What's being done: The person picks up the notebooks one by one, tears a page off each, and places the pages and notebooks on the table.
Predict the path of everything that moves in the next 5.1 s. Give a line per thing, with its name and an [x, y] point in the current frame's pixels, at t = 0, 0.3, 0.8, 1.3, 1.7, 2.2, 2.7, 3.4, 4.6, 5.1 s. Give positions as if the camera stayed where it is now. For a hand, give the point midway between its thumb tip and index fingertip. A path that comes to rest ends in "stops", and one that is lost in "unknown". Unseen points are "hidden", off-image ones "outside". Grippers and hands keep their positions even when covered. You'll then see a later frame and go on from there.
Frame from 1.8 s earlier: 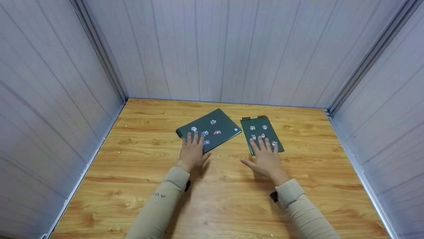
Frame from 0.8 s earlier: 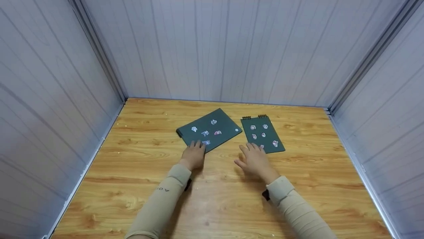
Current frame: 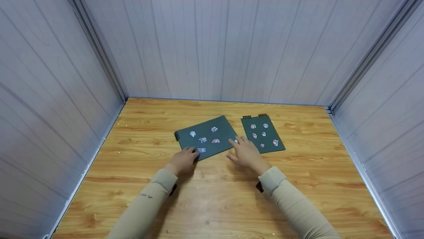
large green spiral notebook with stickers: [207, 137] [206, 142] [206, 147] [209, 153] [214, 159] [217, 166] stops
left hand: [195, 156] [191, 160] [187, 164] [187, 168] [189, 174] [192, 178] [203, 164] [210, 163] stops
right hand: [226, 146] [221, 148] [218, 153] [220, 160] [225, 170] [228, 178] [227, 161] [228, 153] [238, 146] [242, 153]

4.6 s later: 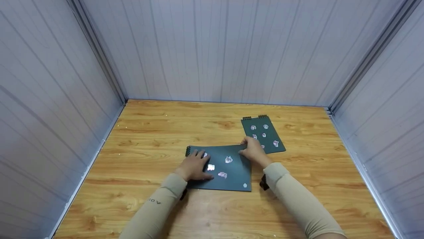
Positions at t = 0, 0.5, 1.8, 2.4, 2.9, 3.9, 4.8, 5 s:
large green spiral notebook with stickers: [218, 167] [218, 167] [216, 166] [209, 166] [198, 164] [185, 166] stops
left hand: [210, 164] [210, 164] [212, 168] [198, 159] [178, 156] [117, 155] [119, 171] [123, 173]
right hand: [238, 147] [242, 154] [238, 143] [229, 161] [227, 169] stops

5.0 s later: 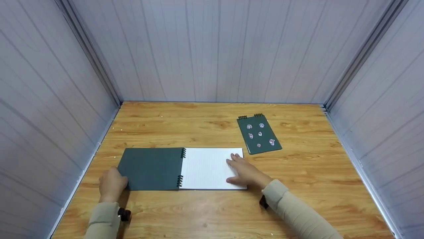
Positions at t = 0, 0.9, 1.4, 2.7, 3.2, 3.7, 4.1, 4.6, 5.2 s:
white lined notebook page: [213, 168] [213, 168] [213, 168] [212, 166] [213, 165] [212, 171] [214, 174] [218, 177] [234, 161]
left hand: [118, 175] [176, 158] stops
right hand: [224, 169] [227, 159] [227, 159] [231, 159] [233, 163] [232, 174] [235, 179] [241, 181] [252, 162]

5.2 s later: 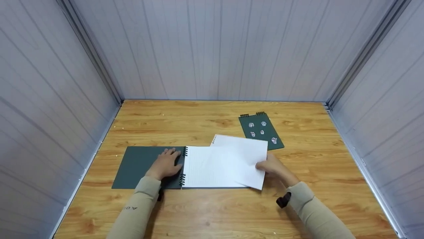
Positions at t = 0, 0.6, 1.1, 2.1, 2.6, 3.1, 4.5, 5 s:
white lined notebook page: [237, 160] [228, 127] [217, 124] [214, 126] [210, 131] stops
left hand: [179, 157] [179, 157] [179, 157] [179, 157] [179, 157] [177, 157] [127, 170] [124, 170]
right hand: [254, 160] [250, 131] [238, 120] [235, 124] [233, 126] [235, 133] unknown

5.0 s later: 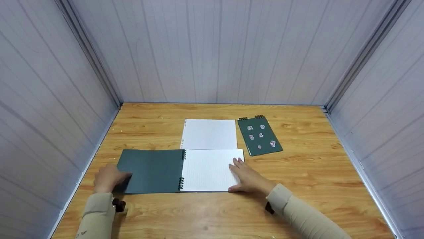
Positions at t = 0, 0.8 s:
left hand: [122, 173] [123, 147]

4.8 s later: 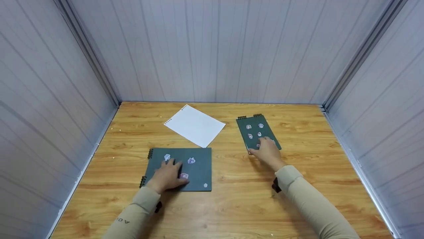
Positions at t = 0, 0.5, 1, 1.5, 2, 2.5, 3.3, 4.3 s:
small green spiral notebook with stickers: [258, 133] [258, 134] [258, 135] [256, 140] [255, 149] [255, 157] [258, 163] [261, 160]
left hand: [183, 170] [177, 171] [177, 170] [191, 163] [213, 158] [226, 158] [232, 165] [240, 167]
right hand: [252, 143] [255, 137] [257, 140] [258, 145] [260, 153] [262, 161] [263, 161] [265, 152]

